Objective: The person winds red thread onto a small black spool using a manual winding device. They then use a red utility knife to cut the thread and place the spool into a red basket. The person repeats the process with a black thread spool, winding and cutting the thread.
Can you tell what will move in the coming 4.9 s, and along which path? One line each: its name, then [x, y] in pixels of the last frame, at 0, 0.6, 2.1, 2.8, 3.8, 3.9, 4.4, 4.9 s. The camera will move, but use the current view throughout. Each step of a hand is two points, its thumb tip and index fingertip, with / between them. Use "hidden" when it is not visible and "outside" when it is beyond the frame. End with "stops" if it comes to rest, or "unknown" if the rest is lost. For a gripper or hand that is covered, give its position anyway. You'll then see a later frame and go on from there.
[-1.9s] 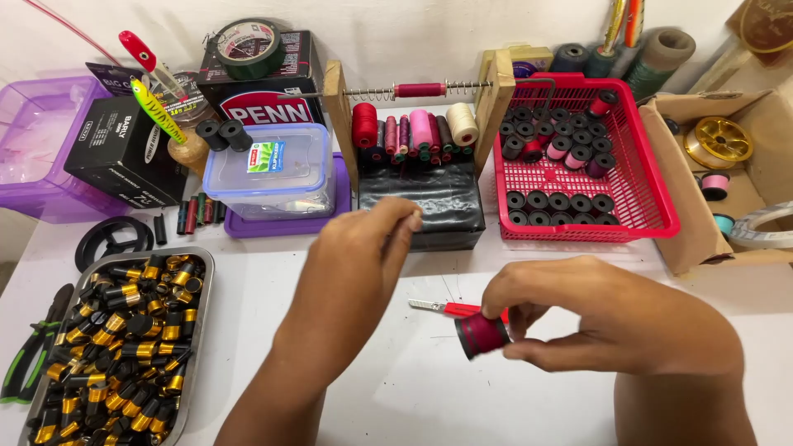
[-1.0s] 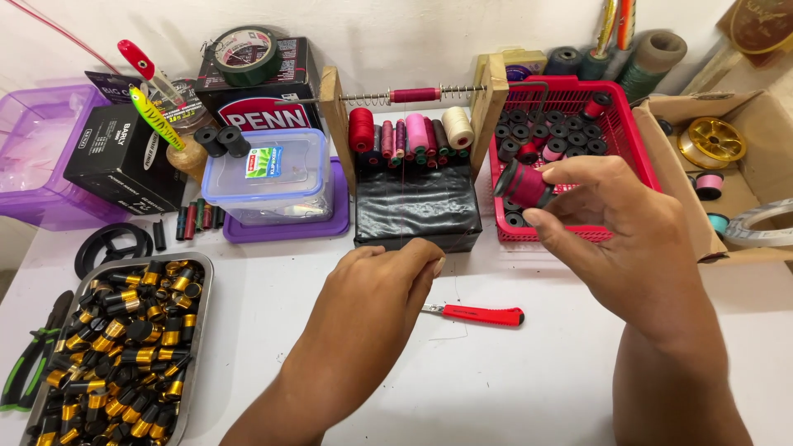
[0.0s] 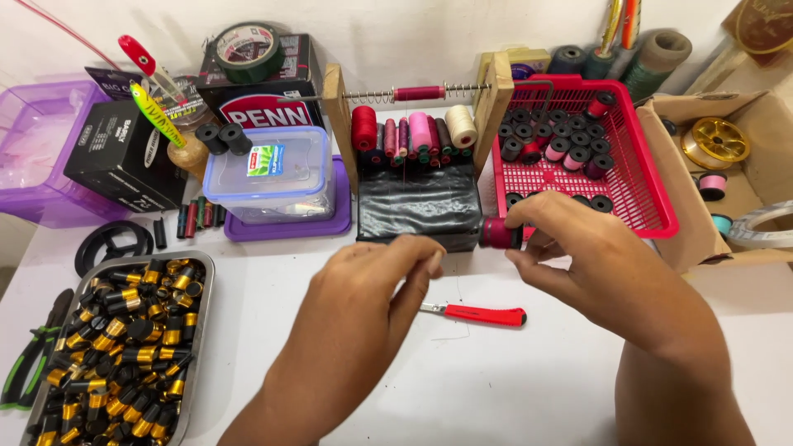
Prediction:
small black spool with red thread: [501, 233] [534, 176] [541, 169] [532, 169] [498, 195] [502, 189] [515, 173] [521, 174]
left hand: [428, 271]/[434, 270] [449, 269]/[451, 271] [448, 251]/[451, 256] [450, 244]/[450, 251] [417, 249]/[428, 243] [426, 255]/[428, 260] [433, 262]/[435, 265] [435, 258]/[437, 262]
right hand: [513, 261]/[508, 239] [540, 207]/[547, 175] [549, 200]/[564, 157] [550, 194]/[551, 158] [503, 223]/[506, 189] [506, 219]/[511, 180] [518, 208]/[527, 167] [530, 203]/[538, 167]

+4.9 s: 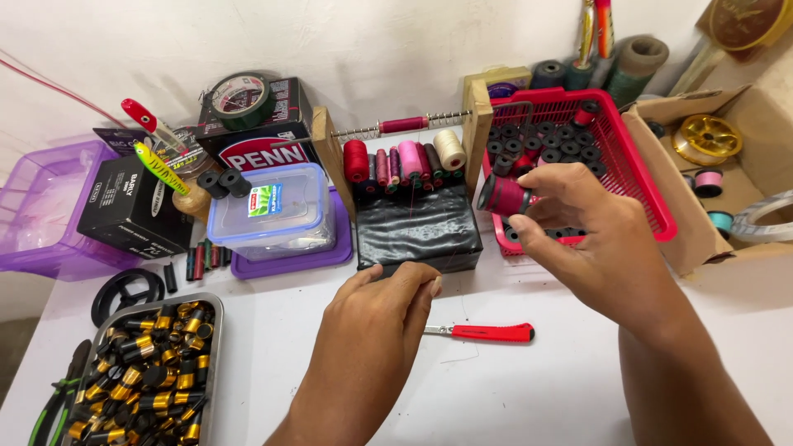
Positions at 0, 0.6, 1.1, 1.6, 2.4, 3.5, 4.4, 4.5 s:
small black spool with red thread: [504, 196] [479, 304] [495, 210] [510, 197] [484, 300] [550, 203] [513, 197] [523, 193]
left hand: [428, 286]/[431, 289] [404, 251]/[410, 242] [430, 293]/[437, 290] [432, 287]/[437, 290] [401, 237]/[404, 236] [483, 282]/[492, 286] [435, 294]/[439, 291] [435, 297]/[439, 292]
right hand: [516, 224]/[520, 188] [503, 322]/[488, 307] [504, 246]/[511, 203] [524, 226]/[530, 187] [497, 313]/[487, 303] [569, 233]/[572, 191] [523, 230]/[525, 193] [532, 226]/[537, 186]

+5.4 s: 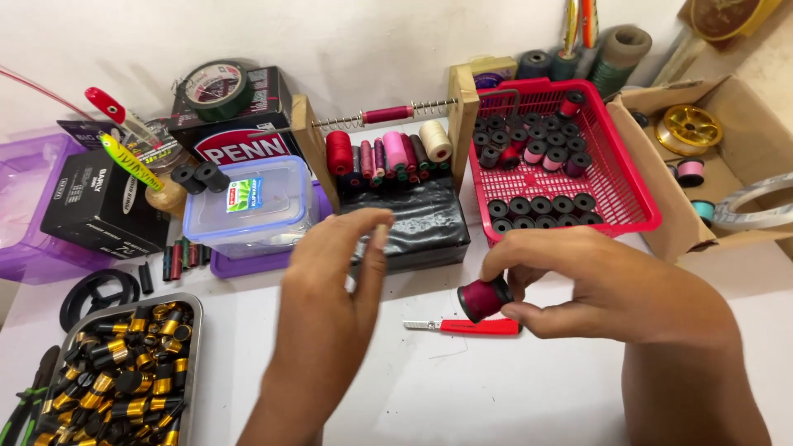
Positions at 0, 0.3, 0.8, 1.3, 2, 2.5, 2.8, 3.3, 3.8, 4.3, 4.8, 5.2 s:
small black spool with red thread: [483, 299] [518, 225] [527, 200] [474, 293] [505, 173] [503, 222] [465, 292] [490, 194] [489, 273] [491, 182] [507, 229] [477, 246]
left hand: [381, 238]/[392, 220] [454, 257]/[492, 254] [466, 280]/[473, 283] [382, 225]/[387, 217] [422, 267]/[424, 274] [420, 251]/[419, 261] [386, 238]/[394, 220] [417, 271]/[423, 272] [411, 247]/[414, 246] [407, 273]/[411, 273] [405, 251]/[408, 256] [395, 257]/[401, 238]
right hand: [518, 310]/[492, 293] [546, 245]/[538, 206] [551, 216]/[554, 182] [491, 309]/[471, 297] [513, 206]/[534, 170] [528, 245]/[523, 206] [480, 309]/[467, 299] [499, 226]/[509, 192] [523, 290]/[508, 255] [497, 216]/[508, 181] [535, 252]/[529, 213] [487, 273]/[477, 249]

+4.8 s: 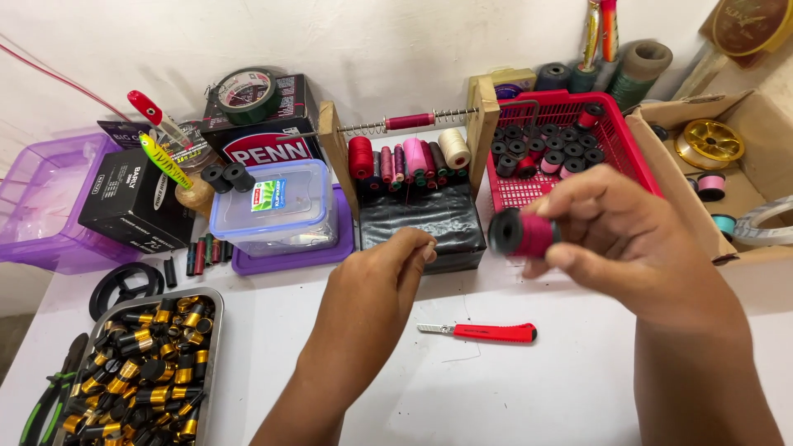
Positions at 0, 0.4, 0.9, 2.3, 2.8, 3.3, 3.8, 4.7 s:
small black spool with red thread: [524, 234] [493, 251] [523, 188] [509, 201] [499, 221] [489, 224] [486, 220] [489, 213]
left hand: [423, 254]/[425, 258] [415, 258]/[421, 240] [441, 277]/[445, 273] [447, 273]/[453, 274] [475, 255]/[477, 217] [463, 241]/[477, 223] [462, 240]/[471, 228] [457, 236]/[472, 235]
right hand: [552, 257]/[546, 219] [503, 277]/[492, 254] [530, 218]/[542, 181] [523, 231]/[534, 196] [522, 235]/[524, 208] [512, 239]/[480, 205] [499, 246]/[482, 203] [501, 238]/[484, 191]

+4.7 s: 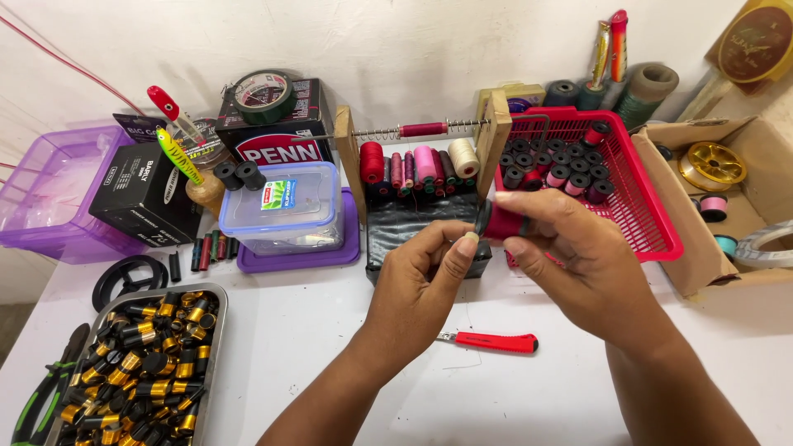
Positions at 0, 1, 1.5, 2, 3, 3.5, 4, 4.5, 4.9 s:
small black spool with red thread: [502, 221] [508, 212] [512, 210] [516, 206] [513, 214] [515, 217] [517, 217] [487, 227] [481, 229]
left hand: [470, 242]/[483, 242] [486, 257]/[496, 229] [491, 260]/[500, 234] [491, 264]/[496, 228] [490, 272]/[495, 219] [496, 272]/[500, 220] [500, 276]/[502, 221] [477, 248]/[466, 250] [473, 247]/[457, 254]
right hand: [512, 245]/[497, 199] [505, 230]/[502, 199] [505, 229]/[505, 189] [501, 230]/[505, 188] [498, 237]/[494, 195] [529, 221]/[497, 190] [522, 219]/[497, 192] [501, 237]/[482, 212] [494, 244]/[478, 215]

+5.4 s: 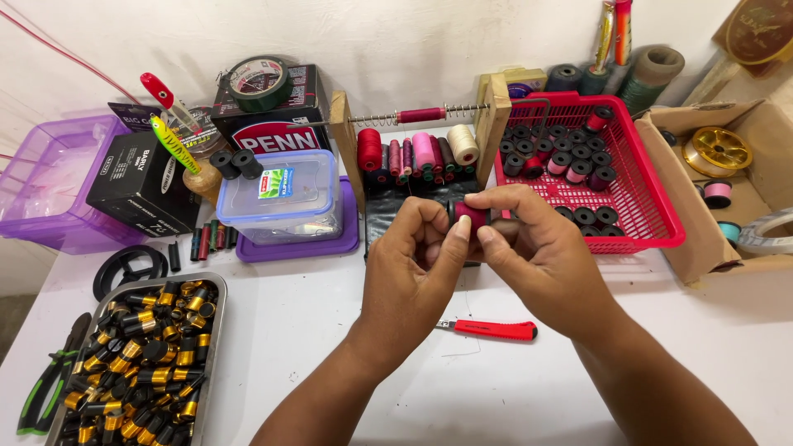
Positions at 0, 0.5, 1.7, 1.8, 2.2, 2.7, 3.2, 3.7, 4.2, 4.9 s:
small black spool with red thread: [470, 216] [472, 211] [502, 194] [503, 198] [506, 196] [498, 269] [517, 191] [526, 220] [511, 199] [496, 333]
left hand: [464, 226]/[445, 244] [469, 234]/[450, 234] [461, 232]/[463, 231] [468, 233]/[468, 233] [479, 237]/[479, 244] [452, 217]/[458, 211] [451, 265]/[460, 255] [452, 262]/[459, 257] [439, 264]/[449, 250] [431, 236]/[435, 239]
right hand: [482, 234]/[468, 207] [486, 227]/[472, 198] [508, 213]/[503, 176] [512, 211]/[504, 178] [525, 192]/[519, 184] [520, 276]/[499, 252] [519, 218]/[533, 184] [543, 248]/[545, 208] [511, 231]/[520, 195] [514, 357]/[506, 334]

